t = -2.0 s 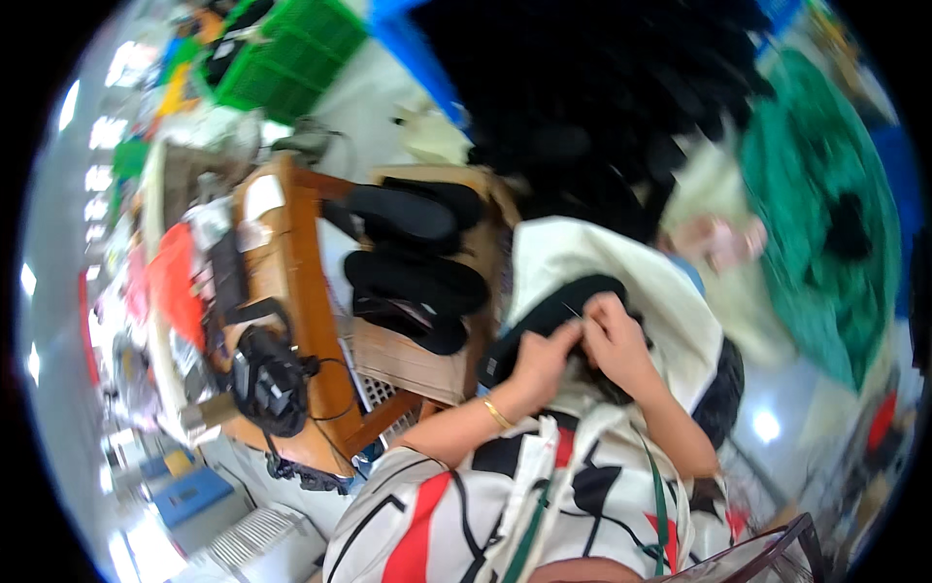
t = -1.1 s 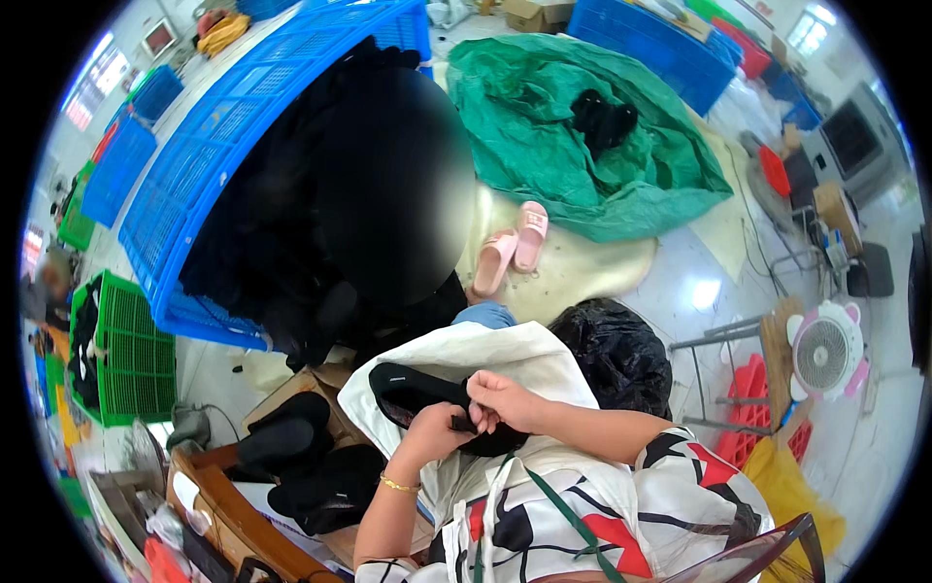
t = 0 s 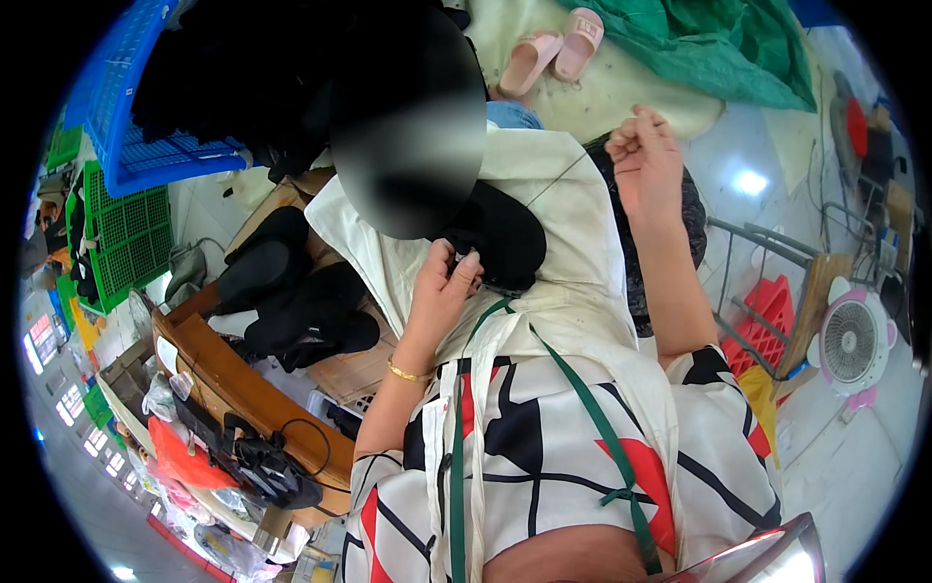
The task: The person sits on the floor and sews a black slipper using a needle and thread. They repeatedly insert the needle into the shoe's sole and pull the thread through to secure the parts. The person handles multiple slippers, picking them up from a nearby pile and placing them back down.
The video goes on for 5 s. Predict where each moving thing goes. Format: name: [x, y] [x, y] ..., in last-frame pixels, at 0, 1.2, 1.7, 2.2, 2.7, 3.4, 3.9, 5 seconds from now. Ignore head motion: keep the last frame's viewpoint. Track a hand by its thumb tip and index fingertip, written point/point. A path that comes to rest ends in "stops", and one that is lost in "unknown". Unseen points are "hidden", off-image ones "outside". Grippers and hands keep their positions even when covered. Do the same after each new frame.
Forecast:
black slipper with bow: [488, 233] [441, 212] [439, 209] [442, 206] [437, 206] [436, 214] [433, 225] [438, 233]
sewing needle with black thread: [629, 120] [478, 251] [474, 251] [486, 254] [495, 253] [462, 249] [452, 266] [514, 213]
left hand: [475, 258]/[477, 255] [453, 256]/[463, 247] [450, 251]/[468, 244] [473, 259]/[476, 250] [483, 256]/[489, 249] [459, 263]/[455, 247] [461, 278]/[457, 264] [448, 308]/[451, 295]
right hand: [637, 113]/[632, 113] [496, 257]/[487, 252] [497, 256]/[487, 251] [498, 254]/[496, 258] [499, 251]/[493, 233] [477, 251]/[473, 239] [459, 274]/[458, 267] [524, 212]/[515, 211]

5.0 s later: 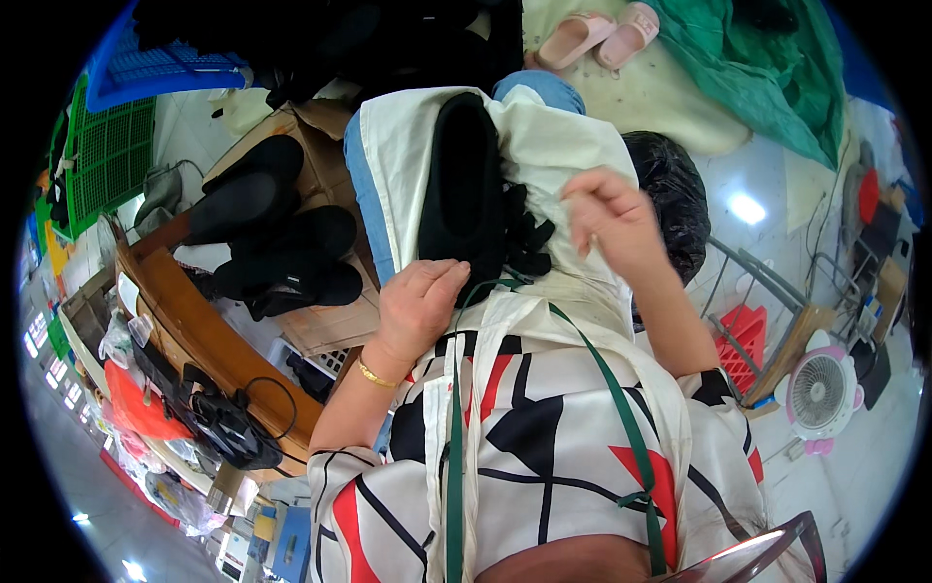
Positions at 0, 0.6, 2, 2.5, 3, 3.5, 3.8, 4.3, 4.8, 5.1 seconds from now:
sewing needle with black thread: [561, 198] [475, 252] hidden [489, 140] [464, 236] [471, 258] [472, 258] [466, 255] [462, 255] [449, 252]
left hand: [456, 281]/[466, 270] [454, 280]/[466, 266] [457, 278]/[465, 265] [462, 272]/[463, 265] [458, 268]/[451, 254] [457, 268]/[447, 258] [456, 268]/[447, 257] [459, 270]/[452, 261] [458, 271]/[450, 262] [458, 275]/[459, 264]
right hand: [573, 200]/[562, 196] [499, 259]/[488, 247] [454, 244]/[457, 239] [508, 134]/[511, 150] [483, 242]/[481, 238] [489, 265]/[489, 259] [490, 266]/[489, 260] [480, 266]/[487, 256] [472, 255]/[481, 247] [466, 253]/[469, 247]

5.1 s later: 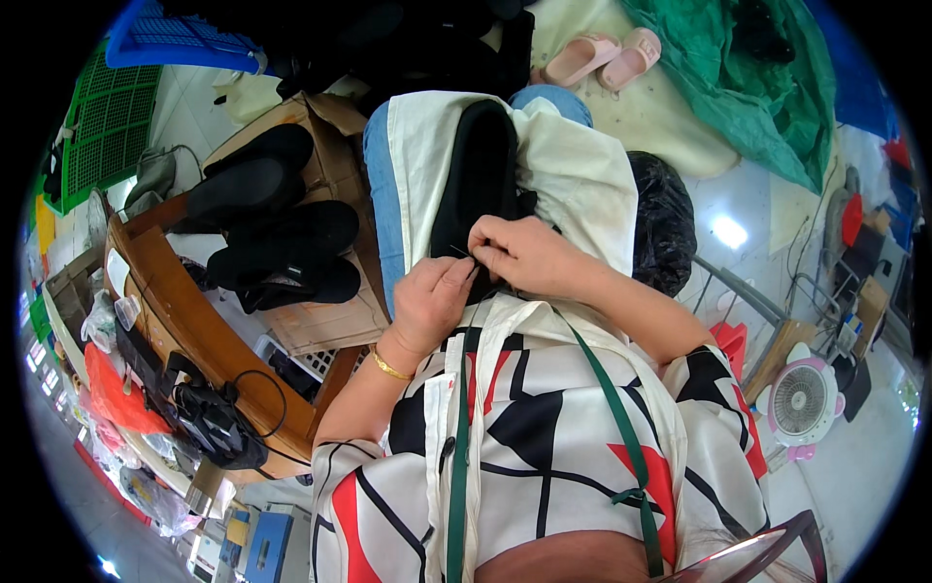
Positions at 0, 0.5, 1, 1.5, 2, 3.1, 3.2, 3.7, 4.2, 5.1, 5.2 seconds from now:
black slipper with bow: [476, 195] [457, 219] [459, 223] [477, 267] [477, 198] [427, 219] [432, 216] [428, 212] [421, 206] stops
sewing needle with black thread: [462, 251] [450, 199] [455, 148] [455, 139] [560, 93] [648, 110] [645, 121] [460, 127] [414, 176] [473, 120] [456, 110]
left hand: [467, 274]/[471, 262] [470, 270]/[466, 256] [469, 270]/[469, 256] [469, 259]/[469, 247] [472, 260]/[431, 267] [376, 129]/[373, 114] [369, 128]/[362, 118] [401, 191]/[379, 186] [404, 193]/[388, 181] [388, 165]/[390, 178] [389, 164]/[389, 176]
right hand: [478, 252]/[481, 247] [456, 189]/[464, 203] [468, 130]/[462, 160] [476, 127]/[463, 164] [584, 92]/[573, 122] [650, 113]/[648, 114] [651, 121]/[647, 119] [473, 139]/[468, 127] [427, 187]/[420, 167] [476, 136]/[489, 132] [464, 103]/[466, 111]

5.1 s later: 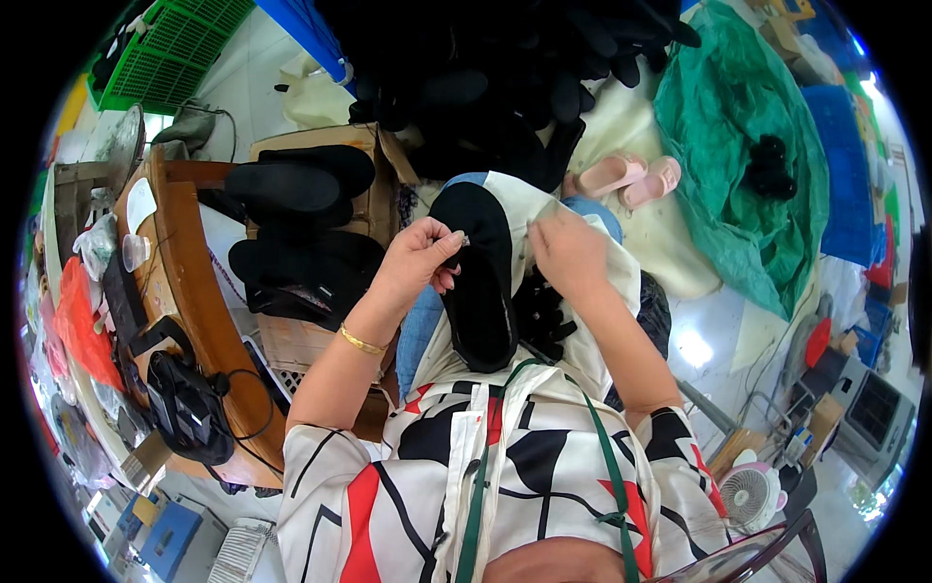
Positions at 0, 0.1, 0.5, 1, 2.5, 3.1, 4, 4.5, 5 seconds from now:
sewing needle with black thread: [534, 219] [531, 208] [521, 246] [545, 275] [469, 251] [467, 250] [470, 242] [469, 243] [469, 229]
right hand: [534, 233]/[544, 233] [540, 205]/[537, 212] [546, 222]/[546, 243] [562, 262]/[557, 276] [477, 269]/[478, 268] [480, 263]/[479, 261] [495, 264]/[491, 253] [486, 259]/[488, 249] [482, 235]/[487, 234]

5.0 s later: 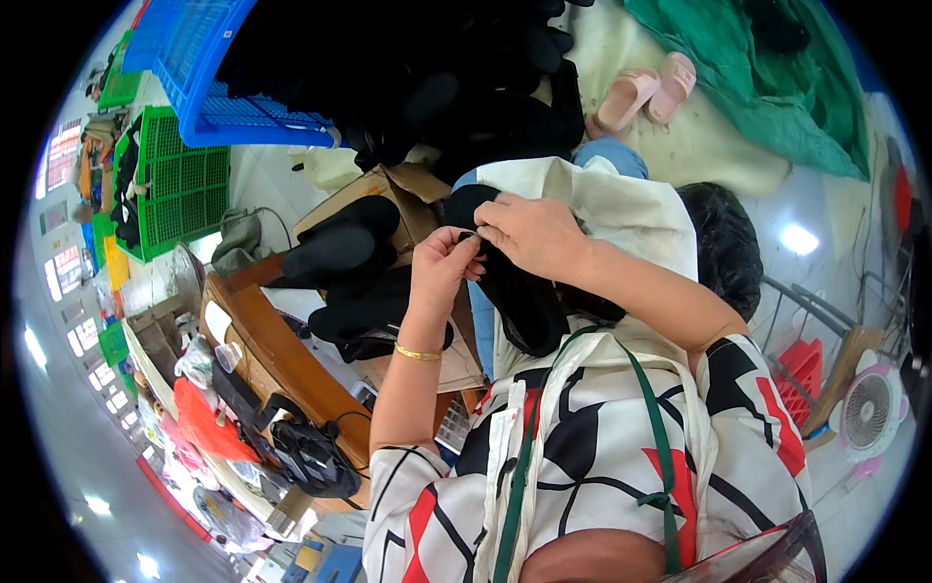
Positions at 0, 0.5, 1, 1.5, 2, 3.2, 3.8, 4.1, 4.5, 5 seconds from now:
black slipper with bow: [510, 277] [514, 277] [510, 271] [511, 271] [517, 275] [560, 308] [553, 311] [556, 309] [566, 304] [565, 301]
sewing needle with black thread: [475, 230] [469, 184] [547, 158] [497, 153] [491, 213] [627, 284] [567, 277] [579, 265] [645, 235] [683, 294]
left hand: [474, 236]/[478, 241] [476, 234]/[476, 239] [477, 232]/[476, 237] [474, 254]/[471, 230] [494, 248]/[483, 224] [557, 264]/[557, 274] [558, 272]/[556, 277] [557, 270]/[555, 277] [561, 276]/[551, 269] [568, 268]/[557, 260]
right hand: [488, 230]/[494, 227] [472, 176]/[474, 193] [559, 170]/[550, 157] [494, 178]/[491, 182] [515, 204]/[514, 233] [635, 301]/[628, 295] [586, 275]/[589, 274] [594, 261]/[595, 266] [642, 240]/[639, 246] [688, 309]/[678, 305]

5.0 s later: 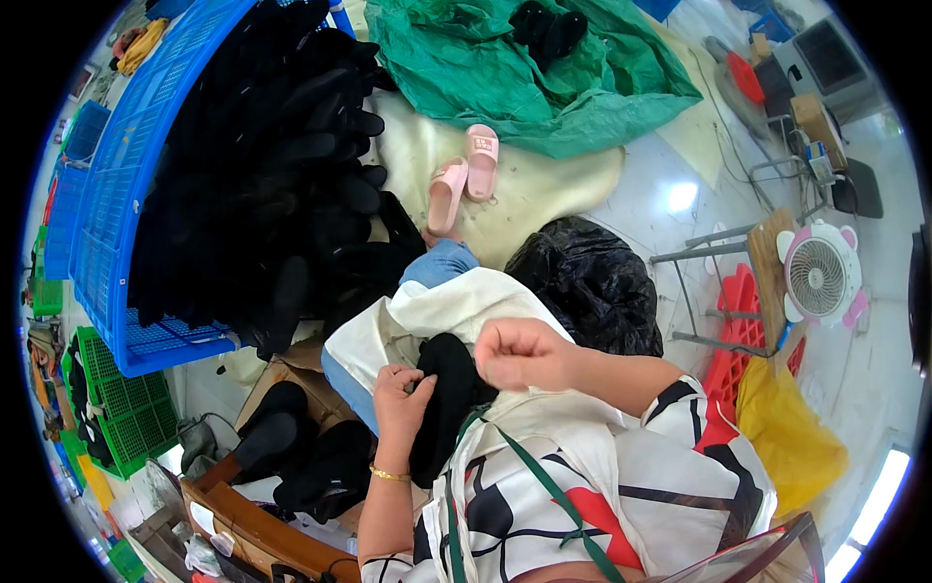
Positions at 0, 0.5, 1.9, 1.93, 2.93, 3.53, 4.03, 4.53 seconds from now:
sewing needle with black thread: [479, 364] [455, 440] [464, 343] [460, 350] hidden hidden hidden hidden
metal thread snips: hidden hidden hidden hidden hidden [464, 364] [446, 360] [473, 399]
left hand: [431, 379]/[421, 377] [431, 384]/[434, 395] [432, 380]/[427, 383] [430, 378]/[426, 380] [418, 362]/[419, 364] [421, 363]/[424, 365] [421, 363]/[424, 365] [432, 391]/[428, 391]
right hand: [488, 373]/[482, 374] [475, 445]/[473, 442] [466, 344]/[467, 344] [462, 348]/[463, 348] [482, 403]/[487, 396] [470, 378]/[472, 363] [447, 371]/[467, 355] [441, 361]/[449, 356]

